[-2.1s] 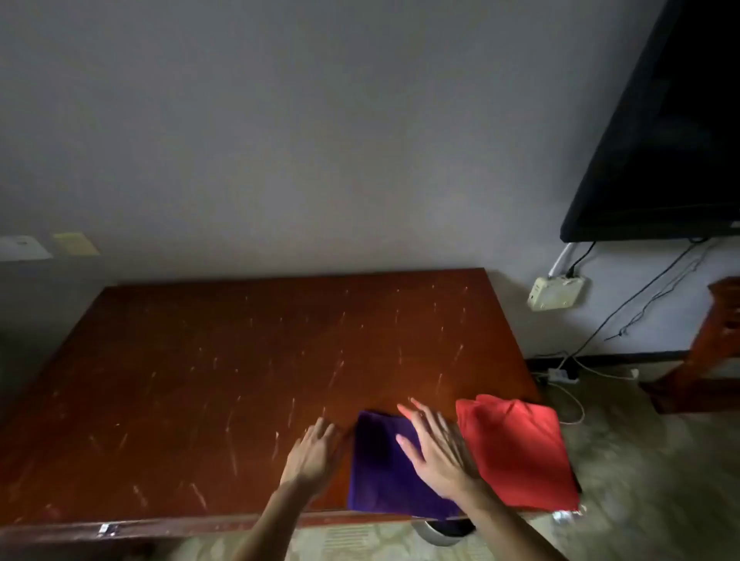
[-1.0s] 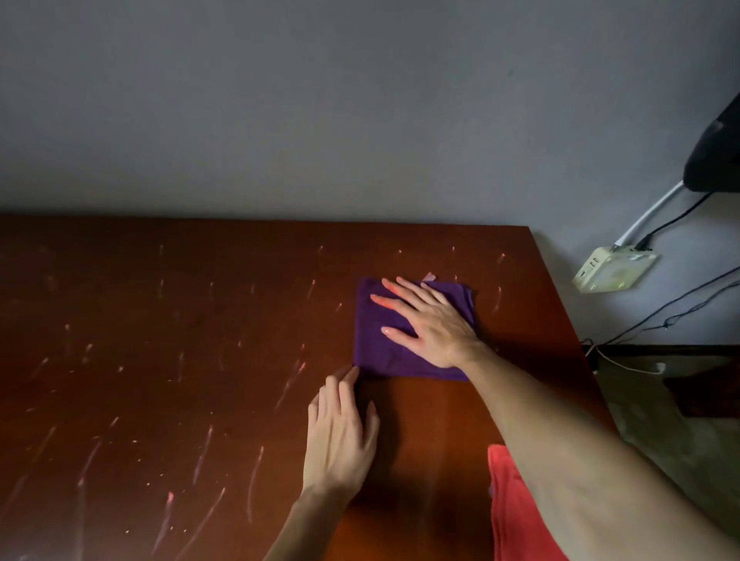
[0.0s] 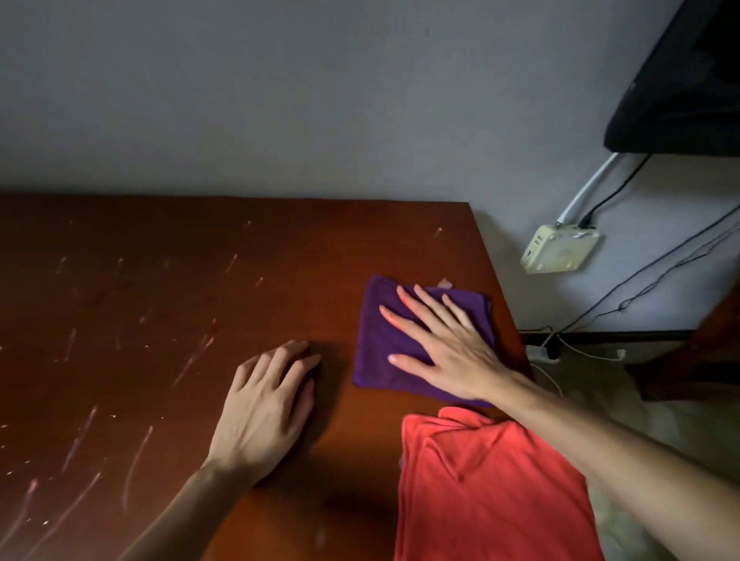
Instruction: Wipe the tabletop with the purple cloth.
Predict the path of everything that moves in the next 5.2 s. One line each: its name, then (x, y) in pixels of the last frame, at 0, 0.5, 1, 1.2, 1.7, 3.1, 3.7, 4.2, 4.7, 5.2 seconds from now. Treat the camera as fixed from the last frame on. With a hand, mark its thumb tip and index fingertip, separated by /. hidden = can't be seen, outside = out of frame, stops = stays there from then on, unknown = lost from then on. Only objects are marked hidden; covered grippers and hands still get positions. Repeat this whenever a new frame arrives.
purple cloth: (424, 340) (441, 278) (439, 244) (429, 306) (362, 294) (139, 546) (184, 264) (183, 287) outside (32, 359)
left hand: (310, 383)/(316, 360) (322, 359)/(340, 334) (318, 361)/(342, 334) (318, 364)/(335, 339) (183, 364)/(203, 338) outside outside/(4, 443) outside outside outside
right hand: (395, 358)/(387, 308) (420, 289)/(400, 259) (409, 243)/(415, 216) (392, 310)/(399, 272) (338, 314)/(320, 276) outside/(96, 493) (163, 272)/(174, 243) (145, 286)/(179, 250) outside (17, 375)/(24, 332)

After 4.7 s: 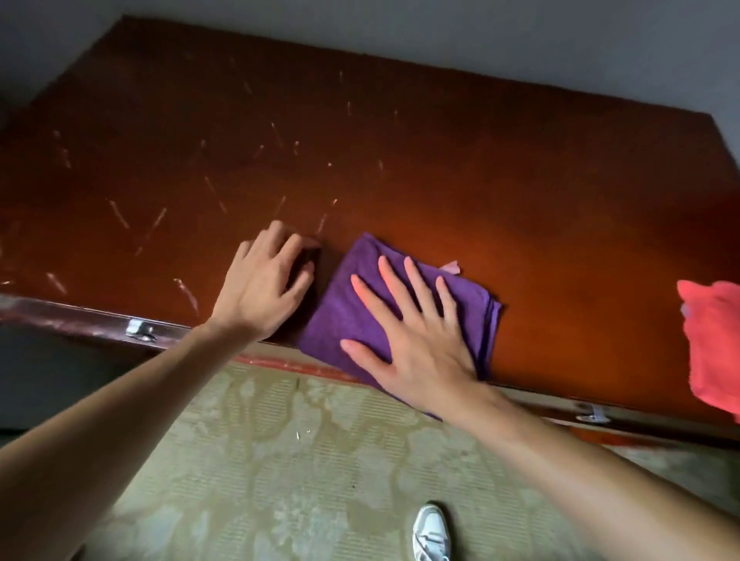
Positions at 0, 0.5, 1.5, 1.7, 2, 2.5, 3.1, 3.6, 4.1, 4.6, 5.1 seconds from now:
purple cloth: (402, 324) (387, 174) (364, 180) (325, 259) (303, 270) (323, 122) (340, 86) (218, 254) (206, 219) (244, 86) (269, 71)
left hand: (307, 267)/(306, 252) (264, 262)/(279, 238) (247, 250)/(254, 239) (245, 253)/(246, 240) (187, 259)/(200, 238) (186, 258)/(211, 233) (187, 256)/(211, 231) (143, 237)/(151, 215) (89, 239)/(121, 220) (93, 245)/(130, 223) (89, 243)/(127, 220)
right hand: (349, 343)/(358, 280) (362, 184)/(348, 156) (325, 177)/(345, 145) (280, 262)/(302, 214) (263, 276)/(268, 228) (301, 132)/(288, 106) (298, 78)/(323, 60) (164, 251)/(209, 202) (177, 246)/(171, 198) (215, 97)/(219, 77) (229, 66)/(254, 47)

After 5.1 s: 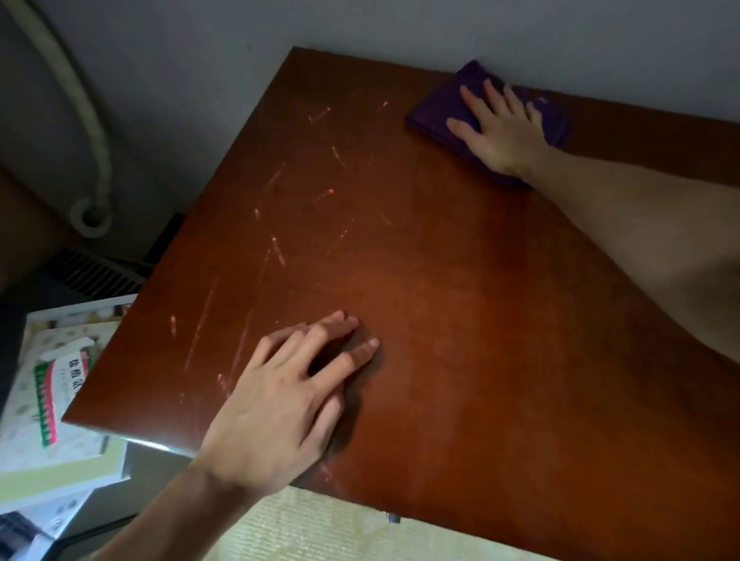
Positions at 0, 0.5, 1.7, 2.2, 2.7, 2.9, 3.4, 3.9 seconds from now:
purple cloth: (489, 123) (414, 351) (395, 102) (372, 150) (201, 399) (208, 377) (296, 147) (326, 92)
left hand: (340, 389)/(371, 345) (317, 365)/(311, 348) (223, 346)/(257, 313) (210, 333)/(242, 302) (94, 339)/(129, 315) (111, 328)/(150, 300) (154, 304)/(172, 273) (146, 296)/(167, 266)
right hand: (447, 118)/(464, 90) (355, 368)/(379, 291) (357, 100)/(366, 72) (325, 151)/(351, 118) (137, 436)/(170, 347) (164, 410)/(165, 328) (259, 157)/(262, 126) (286, 91)/(302, 66)

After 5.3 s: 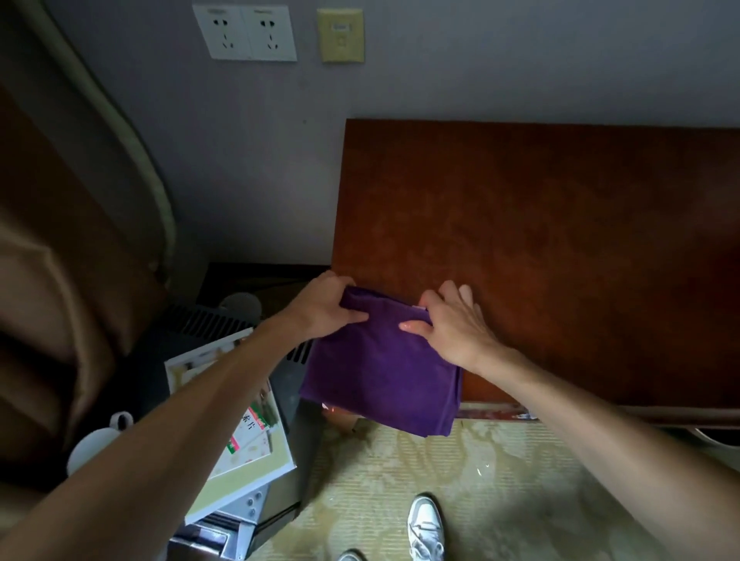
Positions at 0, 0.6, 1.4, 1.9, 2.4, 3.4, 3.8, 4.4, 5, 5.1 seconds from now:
purple cloth: (385, 360) (392, 345) (390, 243) (397, 142) (447, 259) (459, 167) (464, 143) (562, 340) (538, 203) (531, 180)
left hand: (368, 315)/(365, 299) (351, 405)/(348, 380) (331, 274)/(331, 271) (371, 269)/(374, 253) (358, 275)/(357, 263) (408, 301)/(399, 281) (410, 302)/(401, 282) (448, 302)/(436, 281) (485, 301)/(476, 280) (483, 302)/(475, 281)
right hand: (400, 319)/(419, 309) (394, 395)/(408, 369) (365, 258)/(347, 226) (370, 148)/(364, 126) (413, 268)/(419, 233) (433, 171)/(422, 152) (431, 140)/(439, 120) (524, 363)/(517, 309) (516, 218)/(496, 191) (509, 190)/(491, 167)

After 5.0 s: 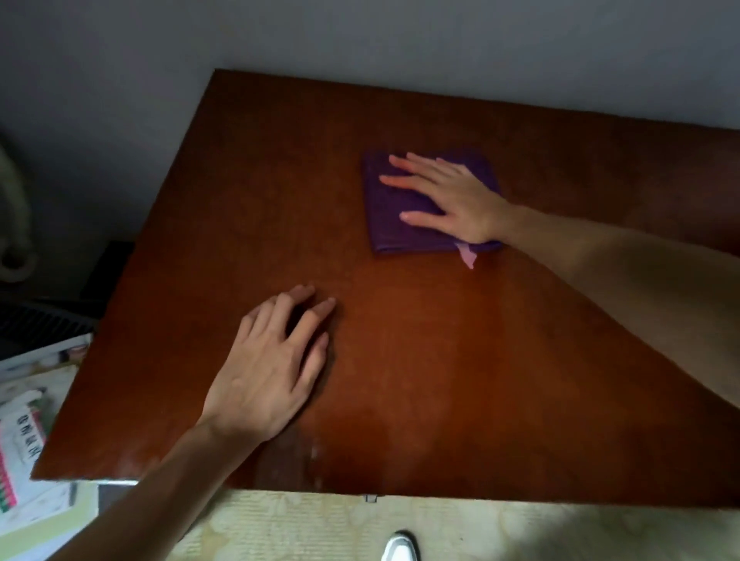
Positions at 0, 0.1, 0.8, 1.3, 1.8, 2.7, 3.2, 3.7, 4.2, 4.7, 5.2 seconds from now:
purple cloth: (434, 201) (432, 170) (464, 207) (529, 413) (519, 196) (578, 323) (634, 376) (606, 185) (617, 175) outside (737, 255)
left hand: (323, 338)/(327, 304) (322, 338)/(327, 304) (322, 340)/(327, 304) (391, 349)/(381, 320) (439, 340)/(431, 305) (442, 340)/(433, 302) (514, 354)/(501, 312) (571, 325)/(561, 292) (579, 323)/(573, 286) (577, 336)/(562, 307) (688, 336)/(661, 305)
right hand: (401, 219)/(385, 181) (401, 181)/(387, 148) (422, 192)/(444, 161) (484, 428)/(469, 358) (491, 204)/(475, 171) (544, 315)/(546, 263) (604, 396)/(576, 341) (582, 193)/(560, 164) (595, 163)/(593, 136) outside/(716, 387) (716, 265)/(684, 232)

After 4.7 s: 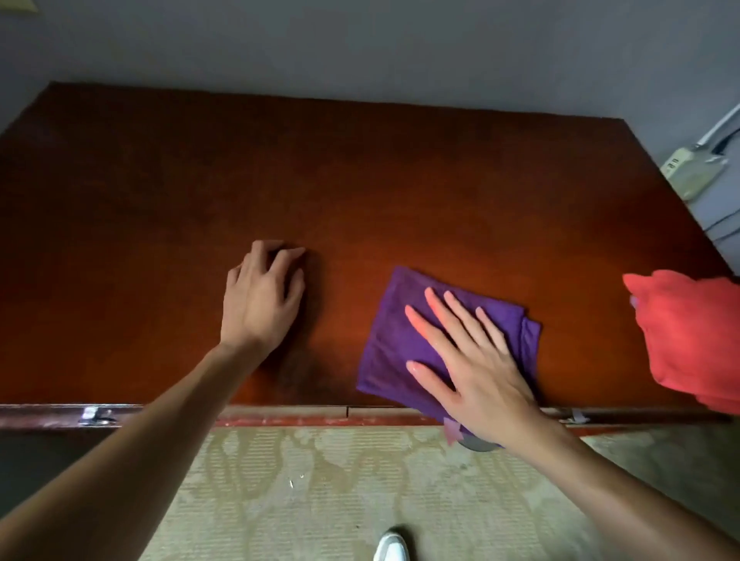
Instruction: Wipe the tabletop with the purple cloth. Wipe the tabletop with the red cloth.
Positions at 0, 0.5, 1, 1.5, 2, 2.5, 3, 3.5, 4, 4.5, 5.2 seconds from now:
purple cloth: (447, 348) (477, 205) (491, 129) (541, 264) (557, 281) (582, 146) (617, 173) (637, 212) (545, 136) (547, 226) (614, 363)
left hand: (298, 273)/(297, 252) (405, 270)/(396, 249) (408, 268)/(405, 246) (411, 269)/(403, 250) (489, 264)/(483, 251) (513, 246)/(510, 224) (518, 241)/(513, 222) (497, 245)/(490, 230) (486, 244)/(486, 225) (493, 228)/(470, 203) (598, 337)/(572, 321)
right hand: (412, 361)/(411, 307) (458, 216)/(438, 191) (468, 124)/(465, 109) (513, 257)/(519, 222) (539, 296)/(517, 258) (562, 150)/(550, 129) (594, 163)/(596, 140) (612, 218)/(599, 186) (518, 132)/(516, 113) (521, 226)/(515, 193) outside/(726, 289)

